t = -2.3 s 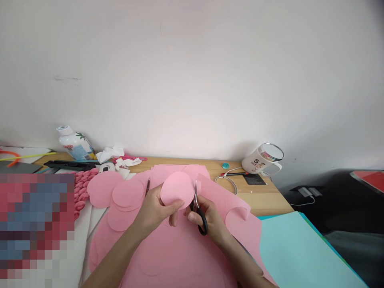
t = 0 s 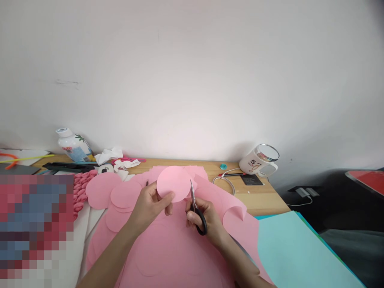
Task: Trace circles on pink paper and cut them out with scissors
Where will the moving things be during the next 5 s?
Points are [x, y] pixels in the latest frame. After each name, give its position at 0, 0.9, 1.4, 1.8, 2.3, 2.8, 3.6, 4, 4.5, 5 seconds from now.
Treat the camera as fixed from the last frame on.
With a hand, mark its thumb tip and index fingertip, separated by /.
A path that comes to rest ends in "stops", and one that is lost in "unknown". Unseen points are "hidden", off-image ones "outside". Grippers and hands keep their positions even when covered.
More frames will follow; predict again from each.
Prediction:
left hand: [176, 194]/[172, 197] [182, 205]/[173, 217] [181, 204]/[173, 216] [181, 204]/[172, 216] [180, 204]/[172, 215] [179, 202]/[171, 215] [178, 199]/[170, 213] [180, 201]/[171, 215] stops
right hand: [185, 213]/[190, 218] [185, 221]/[186, 213] [184, 219]/[186, 213] [184, 217]/[186, 213] [184, 213]/[188, 216] [184, 214]/[189, 219] [184, 216]/[186, 215] [184, 219]/[187, 214] [185, 215]/[187, 214] [184, 213]/[188, 216]

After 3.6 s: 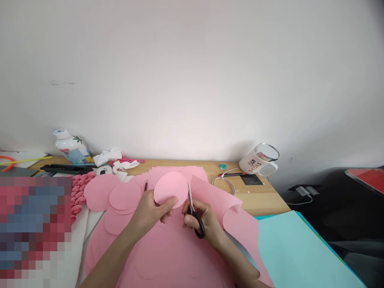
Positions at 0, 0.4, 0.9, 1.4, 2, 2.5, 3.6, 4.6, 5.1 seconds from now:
black-handled scissors: [193, 212] [194, 212] [195, 212] [196, 212] [199, 208] [199, 209] [197, 263] [205, 204] [197, 211]
pink paper circle: [171, 190] [173, 192] [174, 192] [174, 191] [171, 186] [168, 183] [116, 199] stops
pink paper sheet with circular cutouts: [227, 208] [227, 208] [227, 208] [227, 208] [227, 208] [227, 208] [213, 221] [175, 181] [166, 180]
left hand: [177, 201]/[169, 216] [179, 203]/[170, 217] [178, 203]/[171, 217] [179, 204]/[172, 218] [176, 194]/[175, 216] [172, 190]/[178, 208] [191, 218]/[191, 218] [149, 175]/[148, 182] [170, 191]/[168, 197]
right hand: [183, 218]/[186, 217] [183, 221]/[186, 216] [184, 217]/[187, 216] [184, 215]/[187, 217] [189, 209]/[189, 208] [189, 206]/[189, 209] outside [192, 202]/[200, 203] [185, 211]/[187, 207]

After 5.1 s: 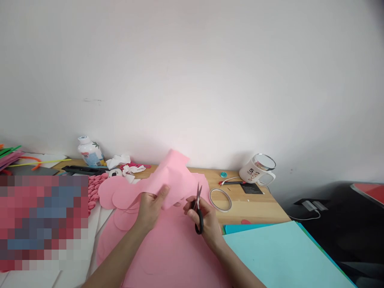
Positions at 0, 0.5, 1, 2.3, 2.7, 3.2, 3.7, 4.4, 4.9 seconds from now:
black-handled scissors: [198, 210] [189, 213] [197, 214] [198, 209] stops
pink paper sheet with circular cutouts: [171, 181] [169, 181] [173, 184] [173, 189] stops
left hand: [175, 190]/[172, 196] [178, 195]/[168, 208] [183, 202]/[165, 218] [186, 205]/[168, 221] [187, 204]/[170, 219] [186, 204]/[169, 221] [186, 205]/[169, 221] [186, 204]/[170, 220] [187, 203]/[179, 217]
right hand: [187, 210]/[189, 207] [179, 217]/[182, 217] [188, 214]/[190, 217] [189, 209]/[197, 213] [188, 209]/[195, 212] [189, 209]/[192, 211] [187, 211]/[194, 214] [188, 211]/[191, 205] [189, 210]/[192, 207]

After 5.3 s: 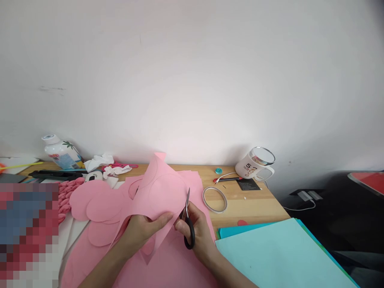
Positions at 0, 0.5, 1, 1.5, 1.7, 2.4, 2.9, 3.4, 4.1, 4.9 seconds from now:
black-handled scissors: [187, 218] [187, 218] [187, 218] [187, 219] [187, 218] [187, 219] [186, 218] [182, 226] [185, 224] [184, 223]
left hand: [172, 213]/[155, 229] [172, 213]/[157, 228] [170, 212]/[158, 224] [168, 209]/[158, 223] [169, 210]/[162, 219] [167, 208]/[156, 221] [153, 207]/[157, 232] unknown
right hand: [175, 221]/[180, 220] [176, 221]/[181, 223] [174, 223]/[178, 221] [174, 224]/[178, 221] [174, 224]/[177, 217] [173, 223]/[180, 222] [176, 223]/[178, 221] [169, 230]/[173, 227] [169, 231]/[179, 222] [171, 228]/[179, 225]

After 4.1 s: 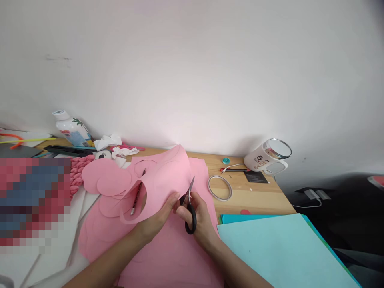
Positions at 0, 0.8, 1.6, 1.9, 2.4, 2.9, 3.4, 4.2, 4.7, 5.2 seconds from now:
left hand: [179, 193]/[177, 209] [180, 194]/[181, 211] [178, 192]/[179, 193] [179, 193]/[179, 204] [181, 191]/[180, 213] [179, 191]/[181, 215] [179, 190]/[182, 204] [176, 191]/[176, 197] [170, 189]/[170, 191] [179, 192]/[183, 201]
right hand: [174, 210]/[183, 204] [176, 208]/[183, 206] [175, 208]/[184, 202] [175, 207]/[184, 203] [176, 206]/[184, 203] [175, 205]/[181, 202] [176, 204]/[183, 202] [178, 209]/[183, 204] [176, 210]/[181, 205] [176, 207]/[182, 193]

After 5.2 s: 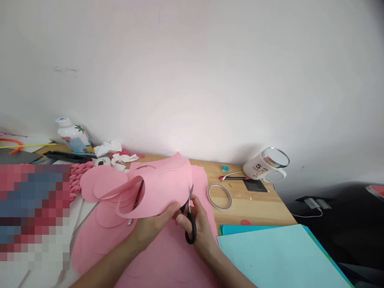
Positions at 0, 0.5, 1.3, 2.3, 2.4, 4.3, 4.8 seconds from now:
pink paper sheet with circular cutouts: [162, 188] [161, 188] [161, 186] hidden hidden [176, 185] [172, 182]
left hand: [179, 202]/[183, 211] [179, 201]/[179, 221] [174, 200]/[174, 201] unknown

